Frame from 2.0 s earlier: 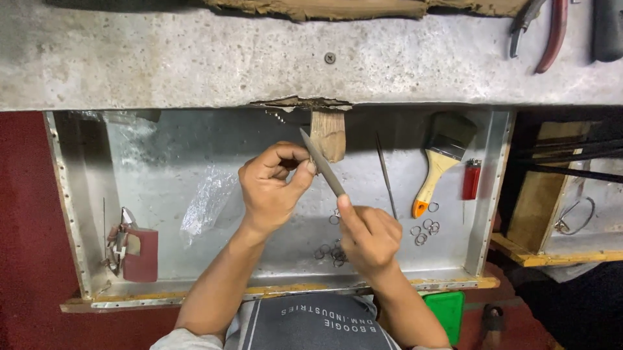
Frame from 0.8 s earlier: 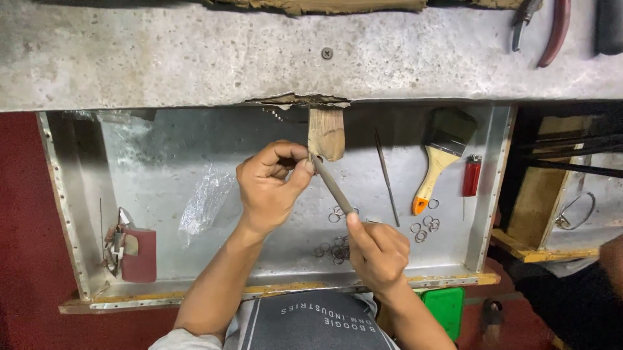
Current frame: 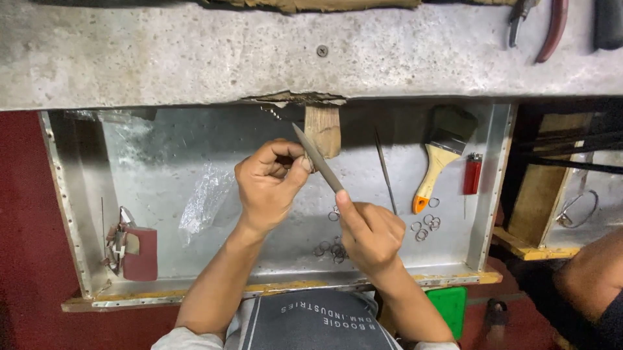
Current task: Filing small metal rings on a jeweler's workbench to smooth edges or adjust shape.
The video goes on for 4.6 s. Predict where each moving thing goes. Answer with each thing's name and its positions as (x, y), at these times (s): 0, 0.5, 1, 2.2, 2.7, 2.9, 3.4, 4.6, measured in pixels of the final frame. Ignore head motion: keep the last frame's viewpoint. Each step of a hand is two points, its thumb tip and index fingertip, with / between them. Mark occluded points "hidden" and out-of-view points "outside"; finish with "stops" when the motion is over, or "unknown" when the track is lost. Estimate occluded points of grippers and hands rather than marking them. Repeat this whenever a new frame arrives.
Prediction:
large tapered metal file: (322, 165) (336, 164) (339, 165) (334, 185) (328, 181) (318, 158) (324, 169) (329, 185)
small metal ring: (309, 163) (311, 163) (324, 210) (310, 162) stops
left hand: (307, 161)/(302, 157) (314, 159)/(315, 164) (319, 212)/(324, 206) (309, 159)/(305, 152) stops
right hand: (355, 199)/(338, 190) (358, 203)/(353, 188) (358, 207)/(355, 191) (350, 223)/(350, 212) (353, 214)/(340, 202) (352, 197)/(332, 185) (356, 202)/(335, 192) (353, 220)/(340, 208)

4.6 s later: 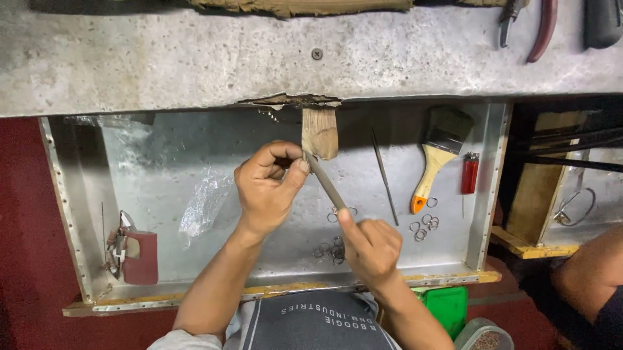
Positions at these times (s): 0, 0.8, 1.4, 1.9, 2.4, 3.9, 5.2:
large tapered metal file: (327, 186) (335, 184) (329, 176) (318, 168) (327, 186) (330, 187) (342, 182)
small metal ring: (307, 163) (309, 164) (307, 164) (306, 165) (306, 165) (311, 167) (319, 163)
right hand: (352, 220)/(338, 208) (359, 219)/(346, 207) (357, 209)/(337, 198) (355, 204)/(332, 193) (356, 219)/(338, 210) (351, 228)/(353, 211) (368, 222)/(373, 212)

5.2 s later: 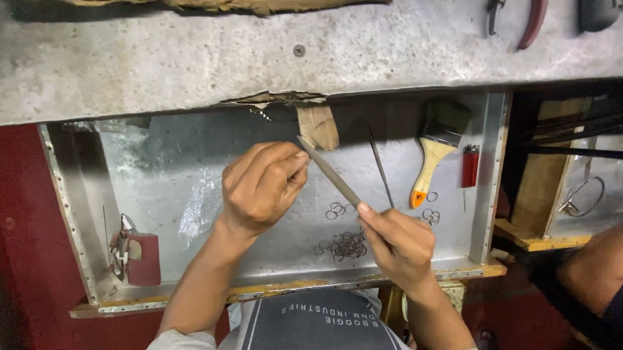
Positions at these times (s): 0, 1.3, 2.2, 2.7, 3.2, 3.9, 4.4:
large tapered metal file: (334, 178) (334, 189) (329, 182) (329, 182) (329, 177) (326, 168) (334, 175)
small metal ring: (306, 159) (309, 167) (296, 167) (294, 157) (296, 149) (303, 149) (306, 150)
left hand: (302, 151)/(297, 162) (310, 161)/(309, 157) (292, 159)/(284, 157) (290, 147)/(289, 155) (288, 134)/(288, 148) (281, 135)/(286, 155) (299, 139)/(300, 148)
right hand: (362, 218)/(365, 208) (361, 227)/(357, 219) (357, 227)/(359, 204) (359, 221)/(352, 206) (360, 213)/(355, 200) stops

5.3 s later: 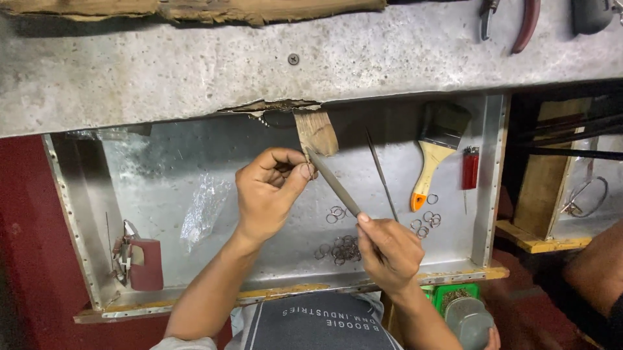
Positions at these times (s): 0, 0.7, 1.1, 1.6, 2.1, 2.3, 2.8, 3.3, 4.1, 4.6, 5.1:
large tapered metal file: (337, 188) (331, 196) (328, 179) (326, 170) (335, 178) (334, 189) (343, 169) (343, 174) (324, 180) (327, 187) (332, 182)
left hand: (309, 168)/(304, 161) (307, 169)/(303, 162) (308, 168)/(305, 163) (307, 170)/(304, 168) (309, 167)/(305, 165) (306, 167)/(301, 162) (308, 157)/(305, 161) (306, 154)/(303, 163) (307, 166)/(301, 165) stops
right hand: (359, 222)/(363, 217) (353, 230)/(356, 225) (358, 218)/(347, 211) (359, 212)/(349, 204) (362, 219)/(359, 210) (360, 225)/(360, 219) (366, 206)/(356, 195) (361, 214)/(357, 199) (357, 214)/(349, 209) (362, 220)/(354, 219) (357, 218)/(356, 213)

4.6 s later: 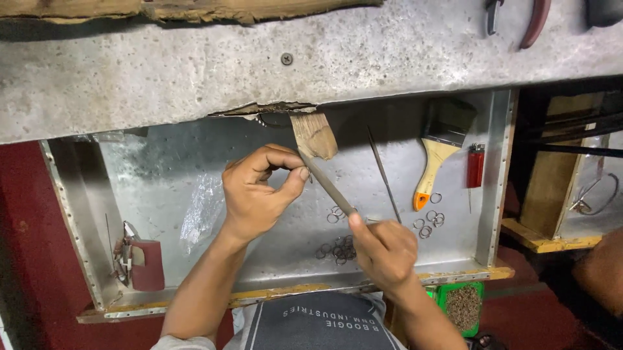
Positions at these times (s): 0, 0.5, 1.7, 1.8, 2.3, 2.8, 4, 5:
large tapered metal file: (329, 188) (333, 184) (331, 196) (326, 183) (325, 183) (325, 183) (340, 195) (362, 175)
small metal ring: (309, 175) (310, 172) (308, 174) (310, 176) (309, 175) (310, 175) (311, 176) (324, 260)
left hand: (305, 167)/(300, 168) (309, 169)/(302, 165) (306, 169)/(301, 165) (304, 170)/(301, 165) (305, 169)/(299, 164) (306, 168)/(300, 165) (306, 168)/(302, 166) (312, 275)/(320, 273)
right hand: (364, 221)/(356, 221) (360, 220)/(358, 215) (363, 230)/(357, 226) (362, 220)/(346, 211) (363, 219)/(346, 208) (355, 220)/(354, 217) (371, 231)/(365, 220) (407, 178)/(434, 164)

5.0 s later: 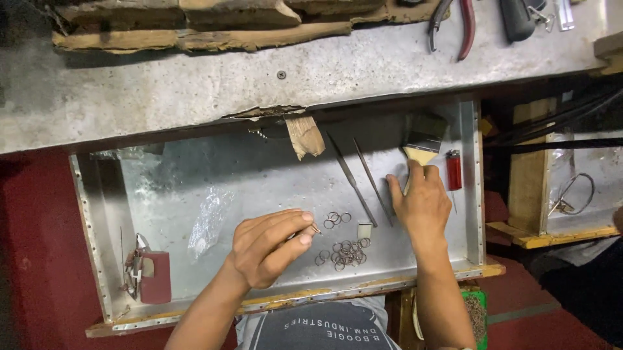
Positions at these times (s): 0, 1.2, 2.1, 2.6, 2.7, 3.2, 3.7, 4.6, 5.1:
small metal ring: (315, 228) (309, 233) (309, 241) (309, 240) (309, 240) (306, 237) (309, 238) (327, 243) (332, 250)
paintbrush with orange-tipped handle: (421, 156) (388, 169) (377, 164) stops
left hand: (306, 244)/(313, 239) (311, 244)/(294, 232) (312, 253)/(287, 225) (314, 255)/(283, 220) (313, 256)/(283, 219) (312, 247)/(282, 224) (314, 246)/(285, 231) (323, 251)/(305, 236) (324, 253)/(320, 252)
right hand: (390, 178)/(412, 164) (394, 188)/(393, 172) (381, 180)/(385, 165) (381, 180)/(385, 166) (381, 179)/(385, 165) (381, 179)/(384, 166) (368, 188)/(374, 174) (337, 242)/(332, 238) (340, 246)/(338, 240)

